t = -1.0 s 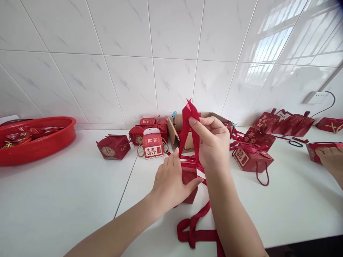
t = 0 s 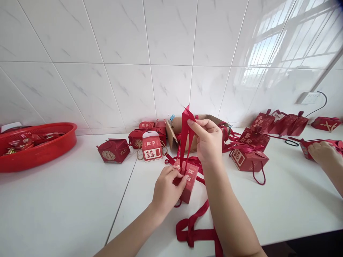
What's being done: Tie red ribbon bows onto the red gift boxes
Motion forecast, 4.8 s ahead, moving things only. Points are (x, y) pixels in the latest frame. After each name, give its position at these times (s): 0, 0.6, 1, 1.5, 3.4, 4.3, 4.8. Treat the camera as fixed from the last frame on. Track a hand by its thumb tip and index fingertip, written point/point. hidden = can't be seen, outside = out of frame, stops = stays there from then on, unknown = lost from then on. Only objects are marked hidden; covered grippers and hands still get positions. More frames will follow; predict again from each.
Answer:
red gift box with cord handles: (185, 180) (191, 186) (192, 191) (189, 193) (183, 185) stops
red satin ribbon: (187, 136) (188, 139) (187, 162) (186, 170) (182, 167) (187, 166) (185, 166)
left hand: (184, 176)/(182, 181) (191, 180)/(187, 189) (189, 182)/(188, 190) (186, 212)/(188, 195) (182, 151)/(188, 140) (181, 163)/(183, 160) (177, 153)/(183, 152)
right hand: (191, 121)/(195, 124) (190, 123)/(192, 119) (187, 143)/(187, 143) (187, 155)/(186, 156) (183, 156)/(183, 161) (187, 152)/(183, 155) (188, 154)/(186, 157)

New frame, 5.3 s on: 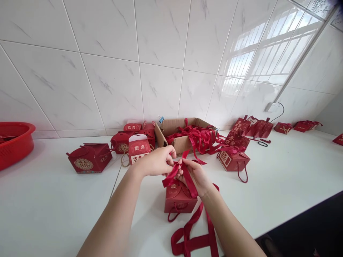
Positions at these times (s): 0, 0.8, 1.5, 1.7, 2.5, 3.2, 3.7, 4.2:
red gift box with cord handles: (180, 196) (180, 196) (180, 196) (180, 196) (180, 196) (180, 196) (179, 187) (184, 184)
red satin ribbon: (178, 173) (167, 172) (170, 176) (170, 175) (176, 176) (176, 174) (174, 170) (179, 168)
left hand: (171, 171)/(175, 161) (140, 168)/(150, 162) (159, 177)/(153, 176) (157, 174)/(152, 173) (164, 181)/(163, 179) (148, 176)/(144, 173) (146, 167)/(141, 168) unknown
right hand: (182, 159)/(181, 164) (187, 160)/(191, 167) (189, 160)/(196, 167) (189, 160)/(195, 167) (194, 160)/(201, 167) (207, 159)/(214, 165) (211, 156)/(216, 162) (205, 131)/(203, 136)

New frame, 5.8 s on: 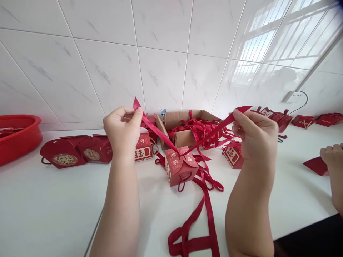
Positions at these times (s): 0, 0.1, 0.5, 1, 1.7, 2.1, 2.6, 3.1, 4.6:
red gift box with cord handles: (181, 166) (181, 169) (183, 171) (183, 172) (183, 172) (184, 172) (184, 172) (185, 172) (182, 175)
red satin ribbon: (181, 155) (181, 157) (184, 159) (183, 163) (184, 164) (183, 162) (183, 162) (188, 159) (185, 158)
right hand: (235, 112)/(234, 124) (229, 116)/(230, 121) (192, 156)/(192, 153) (189, 165)/(197, 160) (189, 165)/(193, 161) (190, 167)/(198, 159) (193, 167)/(199, 159) (199, 158)/(198, 162) (185, 160)/(183, 160)

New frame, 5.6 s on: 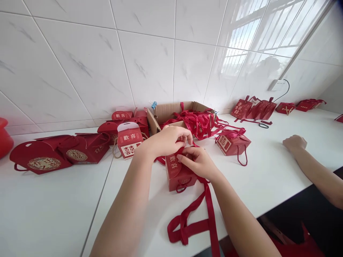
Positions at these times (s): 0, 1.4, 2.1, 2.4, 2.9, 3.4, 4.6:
red gift box with cord handles: (180, 171) (170, 189) (168, 190) stops
red satin ribbon: (181, 151) (165, 160) (164, 160) (165, 161) (165, 162) (166, 163) (167, 173)
left hand: (183, 145)/(189, 149) (167, 165)/(163, 167) (165, 164)/(161, 166) (166, 164)/(163, 165) (166, 164)/(163, 162) (170, 171)/(169, 167) (162, 168)/(167, 165)
right hand: (182, 157)/(182, 163) (171, 166)/(168, 159) (169, 166)/(168, 170) (168, 167)/(168, 170) (169, 165)/(169, 176) (169, 162)/(168, 173) (185, 165)/(188, 171)

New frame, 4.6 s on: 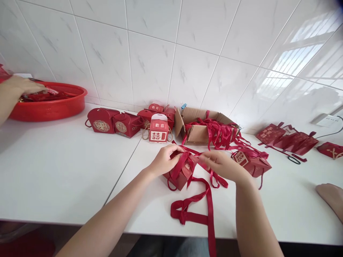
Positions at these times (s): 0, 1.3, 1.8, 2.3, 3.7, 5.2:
red satin ribbon: (184, 160) (180, 165) (180, 164) (180, 164) (191, 164) (179, 160)
left hand: (181, 155)/(185, 155) (176, 155)/(182, 150) (183, 151)/(179, 156) (181, 149)/(178, 153) (187, 161)/(187, 163) (179, 149)/(178, 156)
right hand: (200, 158)/(202, 165) (197, 163)/(180, 165) (197, 163)/(180, 165) (199, 165)/(181, 165) (201, 158)/(197, 160) (194, 165)/(178, 164)

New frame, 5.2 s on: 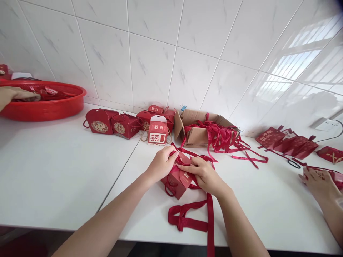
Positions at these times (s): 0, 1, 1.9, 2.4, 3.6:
red satin ribbon: (178, 163) (191, 164) (188, 170) (184, 162) (177, 164)
left hand: (179, 152)/(177, 159) (187, 168)/(191, 169) (185, 169)/(187, 175) (181, 154)/(180, 154) (180, 154)/(173, 158)
right hand: (193, 169)/(177, 167) (197, 160)/(192, 156) (193, 167)/(182, 168) (194, 164)/(183, 157) (194, 170)/(178, 168)

